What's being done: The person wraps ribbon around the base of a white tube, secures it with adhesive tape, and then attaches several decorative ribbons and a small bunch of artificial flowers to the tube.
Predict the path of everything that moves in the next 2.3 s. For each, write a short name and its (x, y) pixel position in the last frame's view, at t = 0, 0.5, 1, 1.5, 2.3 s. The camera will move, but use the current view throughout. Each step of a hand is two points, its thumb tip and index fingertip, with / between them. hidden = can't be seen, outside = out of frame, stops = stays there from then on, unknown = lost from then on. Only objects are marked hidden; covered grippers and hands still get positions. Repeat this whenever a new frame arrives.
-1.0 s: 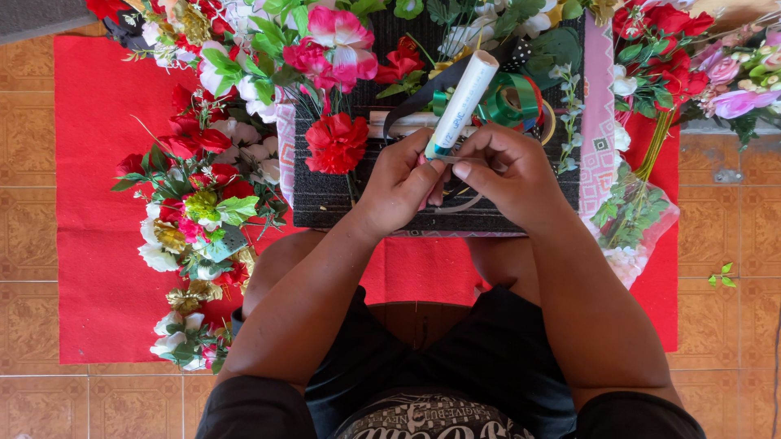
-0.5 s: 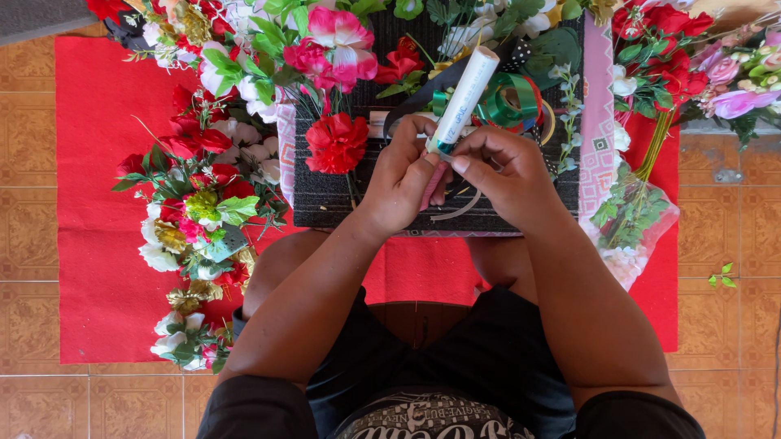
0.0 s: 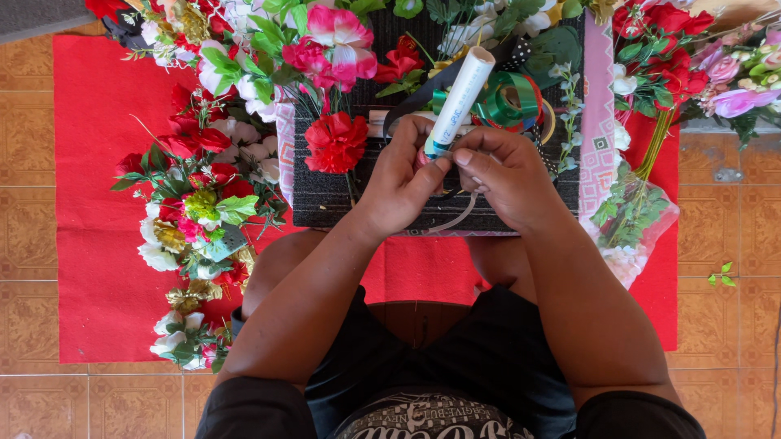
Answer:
white tube with pink handle: (453, 116) (454, 115) (451, 116) (453, 124) (461, 137)
thin pale ribbon strip: (463, 216) (463, 203) (459, 200) (465, 192) (465, 212)
left hand: (437, 159)/(438, 138) (430, 156)/(433, 137) (426, 155)/(432, 139) (430, 157)/(440, 141) (427, 164)/(438, 155)

